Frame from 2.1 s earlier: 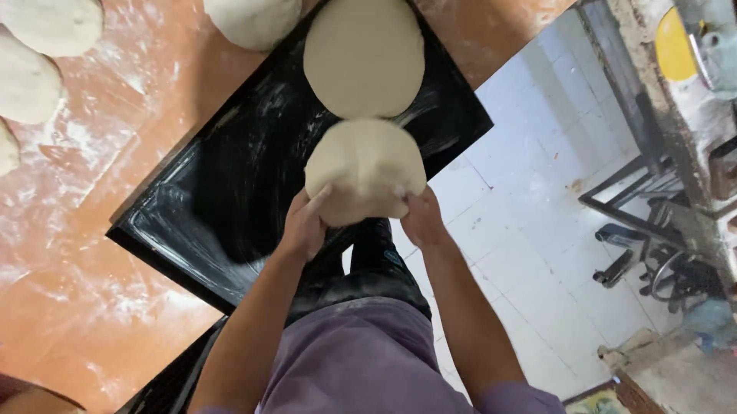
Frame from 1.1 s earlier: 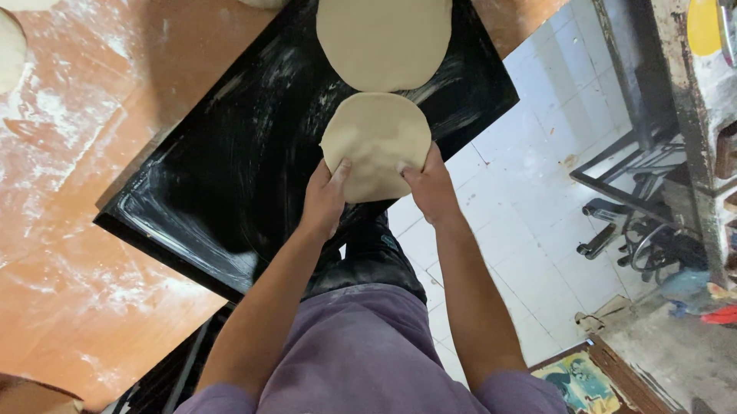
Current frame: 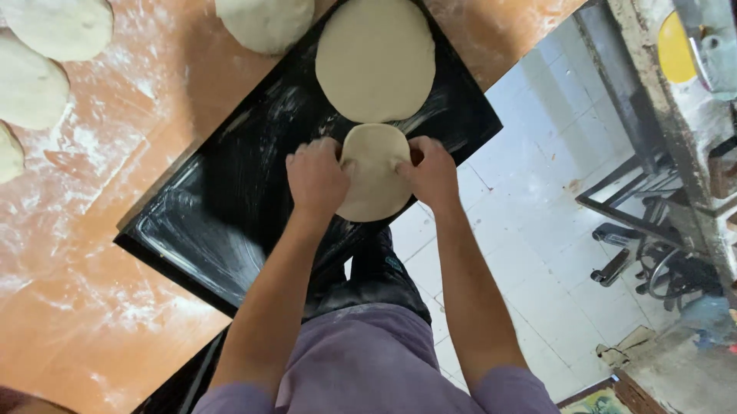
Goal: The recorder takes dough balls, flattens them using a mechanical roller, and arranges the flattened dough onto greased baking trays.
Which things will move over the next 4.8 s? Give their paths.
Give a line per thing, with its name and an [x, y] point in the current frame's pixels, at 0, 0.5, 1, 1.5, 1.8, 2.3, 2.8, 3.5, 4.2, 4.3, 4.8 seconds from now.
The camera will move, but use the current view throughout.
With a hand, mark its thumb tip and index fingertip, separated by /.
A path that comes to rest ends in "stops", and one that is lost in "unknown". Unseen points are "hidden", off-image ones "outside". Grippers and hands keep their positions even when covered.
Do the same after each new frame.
left hand: [351, 164]/[329, 137] [347, 163]/[337, 142] [350, 167]/[339, 136] [335, 169]/[327, 127] [323, 183]/[318, 156] [393, 188]/[389, 141] [382, 191]/[384, 146] [336, 147]/[325, 138] [332, 190]/[303, 144] [332, 196]/[308, 163] [333, 214]/[312, 202]
right hand: [398, 165]/[413, 143] [398, 158]/[408, 138] [397, 159]/[411, 135] [403, 158]/[420, 128] [383, 191]/[378, 164] [424, 182]/[429, 162] [407, 182]/[423, 156] [401, 167]/[412, 144] [398, 188]/[419, 148] [399, 188]/[417, 150] [398, 198]/[405, 158]

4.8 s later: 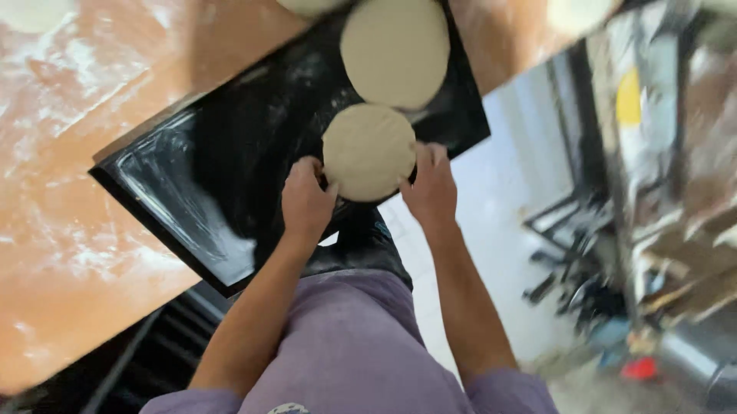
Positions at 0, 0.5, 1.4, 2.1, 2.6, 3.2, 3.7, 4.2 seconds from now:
round piece of dough: hidden outside outside outside outside [568, 9] [704, 23] outside
left hand: [337, 182]/[319, 166] [342, 190]/[314, 179] [365, 199]/[331, 205] [404, 202]/[393, 193] [419, 144]/[387, 110] [596, 63]/[585, 28] outside outside
right hand: [400, 178]/[415, 142] [385, 173]/[359, 164] [392, 192]/[353, 176] [427, 171]/[405, 162] [578, 42]/[593, 12] [610, 4]/outside outside outside

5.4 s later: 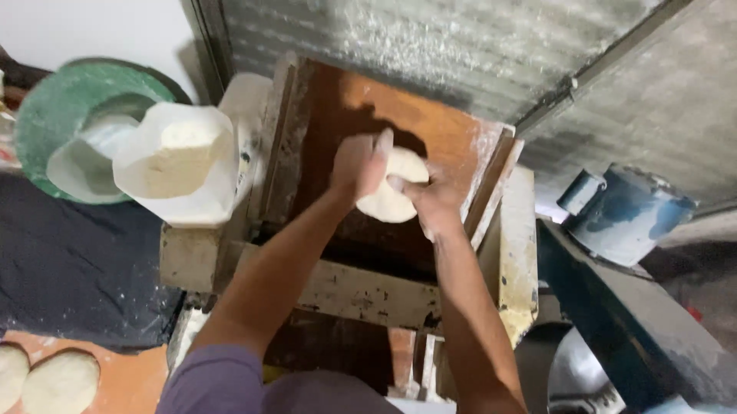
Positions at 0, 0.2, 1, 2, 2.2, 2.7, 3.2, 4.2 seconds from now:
round piece of dough: [393, 185] [395, 182] [387, 186] [388, 185] [387, 196] [354, 229] [347, 257] [377, 191]
left hand: [380, 132]/[386, 163] [378, 129]/[389, 149] [377, 138]/[379, 159] [368, 137]/[375, 163] [379, 142]/[384, 160] [345, 365]/[354, 368] [343, 304]/[336, 287] [259, 344]/[291, 347]
right hand: [392, 177]/[399, 157] [392, 180]/[401, 161] [387, 190]/[398, 172] [382, 197]/[395, 174] [383, 194]/[394, 173] [382, 221]/[396, 208] [361, 321]/[359, 307] [389, 168]/[389, 152]

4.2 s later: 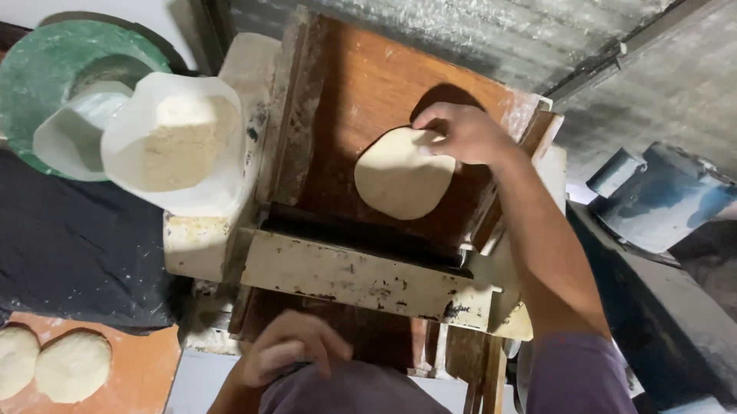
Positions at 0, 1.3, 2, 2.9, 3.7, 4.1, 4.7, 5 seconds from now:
round piece of dough: [404, 173] [399, 321] [385, 196] outside outside outside outside outside
left hand: [283, 340]/[315, 340] [356, 390]/[381, 338] [332, 272]/[339, 270] outside/[275, 393] outside outside outside outside
right hand: [420, 147]/[420, 129] [452, 337]/[420, 301] [408, 256]/[400, 235] [350, 392]/[328, 363] outside outside outside outside

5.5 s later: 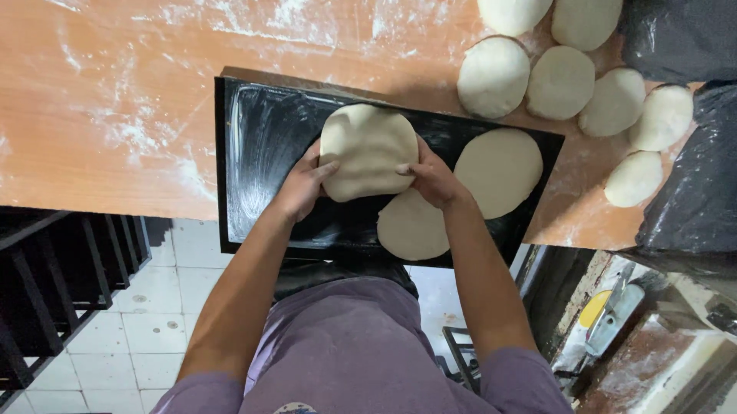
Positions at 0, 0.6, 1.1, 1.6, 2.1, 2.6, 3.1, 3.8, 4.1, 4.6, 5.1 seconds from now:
left hand: [338, 167]/[340, 136] [351, 185]/[342, 140] [339, 170]/[328, 144] [346, 140]/[334, 126] [340, 132]/[332, 113] [331, 137]/[316, 127] [336, 137]/[332, 127] [383, 183]/[390, 138] [398, 196]/[413, 160] [394, 203]/[418, 176] [406, 183]/[417, 141]
right hand: [399, 172]/[397, 129] [399, 175]/[402, 126] [404, 157]/[416, 126] [384, 133]/[397, 120] [388, 140]/[403, 116] [346, 178]/[350, 135] [355, 184]/[361, 146] [437, 179]/[451, 152] [426, 206]/[436, 180] [440, 208]/[455, 181] [460, 221]/[475, 193]

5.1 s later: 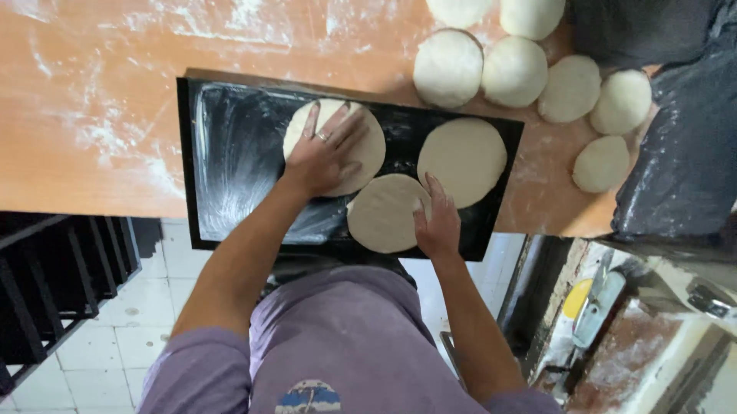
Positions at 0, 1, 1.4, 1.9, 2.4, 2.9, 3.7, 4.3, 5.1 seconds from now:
round dough ball: [601, 163] [601, 163] [601, 163] [573, 191] [631, 330] outside outside outside outside
left hand: [359, 172]/[366, 131] [373, 160]/[350, 119] [447, 251]/[437, 217] [549, 233]/[534, 218] [681, 311]/[641, 300] outside outside outside outside
right hand: [417, 208]/[429, 180] [521, 250]/[540, 231] [612, 178]/[612, 179] [577, 195]/[580, 174] [632, 328]/[655, 307] outside outside outside outside

